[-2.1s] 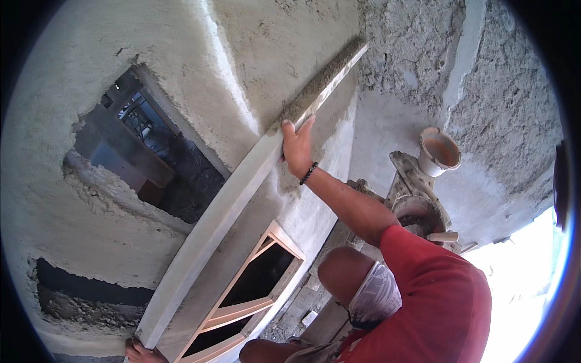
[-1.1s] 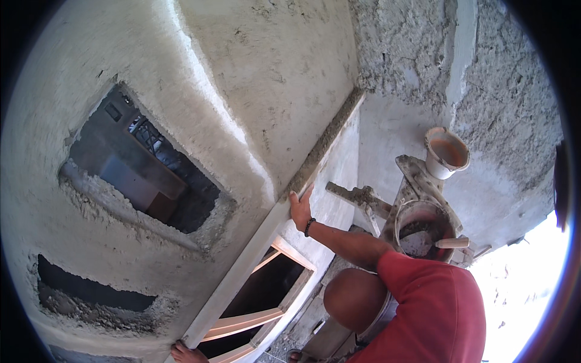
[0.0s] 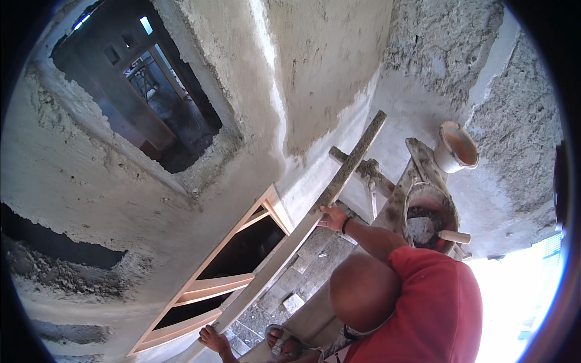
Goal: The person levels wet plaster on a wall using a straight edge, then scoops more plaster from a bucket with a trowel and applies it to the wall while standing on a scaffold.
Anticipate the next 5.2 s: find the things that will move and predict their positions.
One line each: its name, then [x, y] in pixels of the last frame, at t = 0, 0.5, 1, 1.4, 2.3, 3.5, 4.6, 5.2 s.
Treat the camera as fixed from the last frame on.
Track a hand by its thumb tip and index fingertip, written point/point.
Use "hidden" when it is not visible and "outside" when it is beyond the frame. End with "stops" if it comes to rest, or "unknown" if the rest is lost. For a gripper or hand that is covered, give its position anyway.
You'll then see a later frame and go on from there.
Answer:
long metal straight edge: [286, 251] [290, 254] [270, 279] [290, 253] [295, 244] [281, 266] [293, 255] [294, 253]
wooden-handled trowel: [439, 234] [439, 234] [439, 234] [439, 234] [439, 234] hidden [339, 206] [356, 178]
left hand: [218, 332]/[209, 328] [237, 336]/[222, 330] [259, 306]/[247, 281] [248, 296]/[245, 268] [280, 275]/[269, 264] [281, 262]/[281, 262] [283, 277]/[273, 270] [283, 277]/[273, 270]
right hand: [321, 207]/[323, 204] [322, 204]/[321, 203] [336, 200]/[331, 203] [319, 212]/[326, 220] [441, 206]/[445, 207] [460, 178]/[459, 172] [340, 218]/[345, 220] [352, 189]/[356, 193]

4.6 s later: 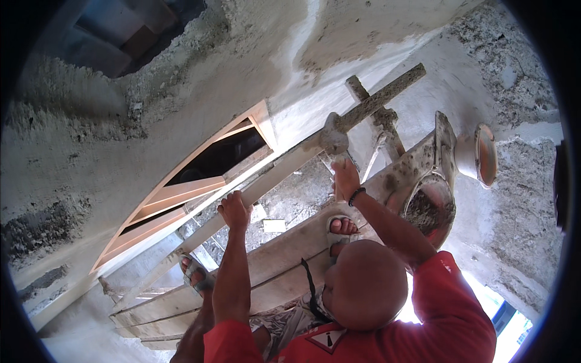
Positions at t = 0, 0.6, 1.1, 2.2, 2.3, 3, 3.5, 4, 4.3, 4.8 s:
long metal straight edge: [266, 183] [268, 181] [269, 177] [280, 171] [277, 172] [296, 156] stops
wooden-handled trowel: [337, 150] [369, 126] [439, 209] [389, 106] [386, 103] [455, 155] [443, 135] [410, 91] [419, 86] [461, 143]
left hand: [249, 205]/[240, 196] [248, 205]/[239, 195] [246, 206]/[237, 197] [248, 209]/[237, 195] [245, 211]/[235, 198] [266, 200]/[253, 173] [267, 190]/[263, 174] stops
right hand: [333, 163]/[338, 168] [359, 135]/[361, 141] [434, 235]/[431, 228] [391, 120]/[393, 122] [388, 116]/[390, 116] [456, 189]/[458, 180] [448, 155]/[449, 147] [412, 105]/[413, 104] [420, 100]/[423, 97] [460, 178]/[462, 170]

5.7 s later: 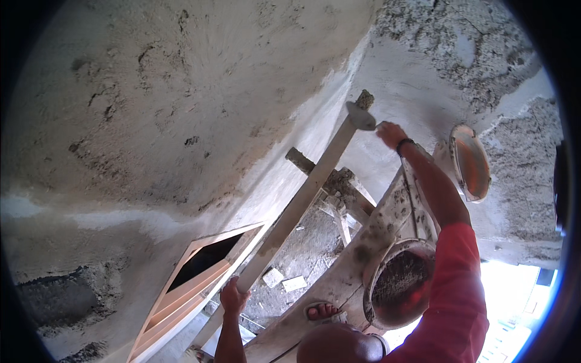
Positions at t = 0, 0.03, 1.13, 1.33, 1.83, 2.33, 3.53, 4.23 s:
long metal straight edge: [271, 243] [271, 243] [262, 252] [265, 249] [269, 257] [267, 244] [286, 210] [320, 167]
wooden-handled trowel: [367, 122] [370, 117] [458, 236] [427, 194] [405, 201] [385, 200] [340, 217] [340, 217]
left hand: [249, 291]/[239, 279] [250, 291]/[240, 278] [251, 286]/[239, 272] [253, 285]/[240, 271] [253, 288]/[238, 277] [255, 281]/[243, 266] [246, 265]/[225, 249] [243, 259]/[224, 245]
right hand: [379, 135]/[381, 134] [382, 131]/[384, 130] [464, 265]/[466, 262] [445, 249]/[448, 233] [425, 250]/[427, 236] [408, 245]/[413, 235] [367, 254]/[357, 241] [358, 272]/[360, 253]

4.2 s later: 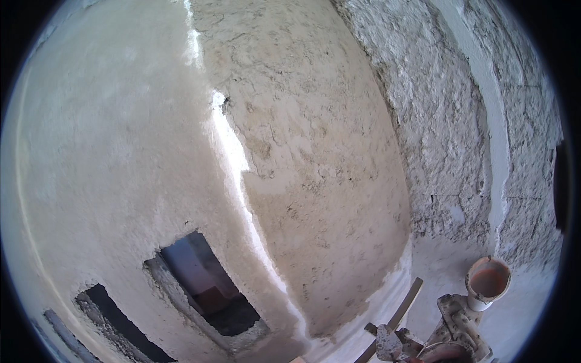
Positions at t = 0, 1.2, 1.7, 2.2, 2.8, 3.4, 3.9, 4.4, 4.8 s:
long metal straight edge: [386, 332] [402, 310] outside outside outside outside stops
wooden-handled trowel: [390, 347] [384, 345] [394, 356] [468, 347] outside outside stops
white bucket with orange inside: [488, 282] [488, 282] [488, 282] [488, 282] [488, 282] [488, 282] [486, 283] [494, 287] [499, 310]
right hand: outside/[401, 360] outside outside [486, 357]/[483, 353] outside [502, 292]/[507, 298] [500, 286]/[496, 289] [509, 301]/[508, 298] unknown

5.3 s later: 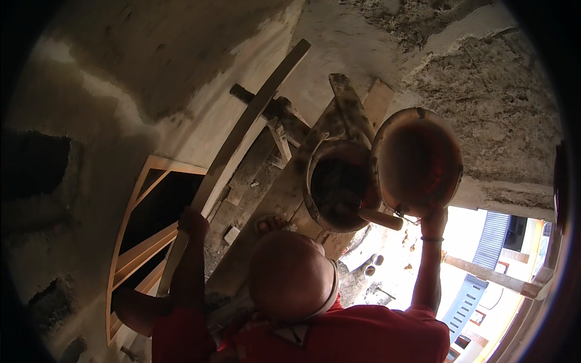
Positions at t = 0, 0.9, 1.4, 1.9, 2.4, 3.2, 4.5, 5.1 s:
long metal straight edge: [209, 183] [209, 183] [211, 182] [208, 186] [212, 187] [211, 188] [191, 179] [189, 171]
wooden-handled trowel: [366, 214] [366, 214] [366, 214] [366, 214] [366, 214] [357, 209] [273, 121] [258, 115]
white bucket with orange inside: [417, 162] [412, 164] [414, 164] [412, 114] [388, 96] [393, 96] stops
left hand: [200, 219]/[186, 209] [199, 218]/[186, 211] [200, 219]/[186, 210] [198, 219]/[185, 210] [200, 221]/[187, 212] [205, 219]/[197, 207] [181, 232]/[173, 214] [177, 232]/[170, 215]
right hand: [431, 203]/[430, 197] [433, 205]/[435, 199] [436, 200]/[437, 192] [415, 151]/[419, 144] [410, 111]/[404, 109] [382, 225]/[380, 216] [255, 128]/[259, 130] [238, 126]/[240, 128]

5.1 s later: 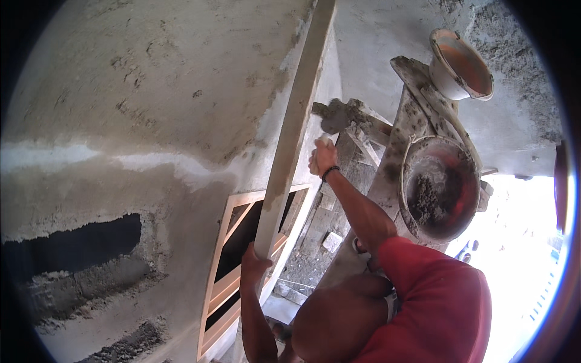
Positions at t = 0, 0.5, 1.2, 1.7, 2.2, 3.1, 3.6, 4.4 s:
wooden-handled trowel: [332, 125] [312, 119] [340, 125] [342, 131] [344, 138] [334, 127] [335, 132] [330, 93]
right hand: [315, 141]/[318, 143] [300, 125]/[293, 124] [317, 138]/[321, 140] [301, 114]/[288, 116] [320, 141]/[326, 142] [311, 137]/[312, 136] [315, 141]/[317, 142] [311, 113]/[310, 110]

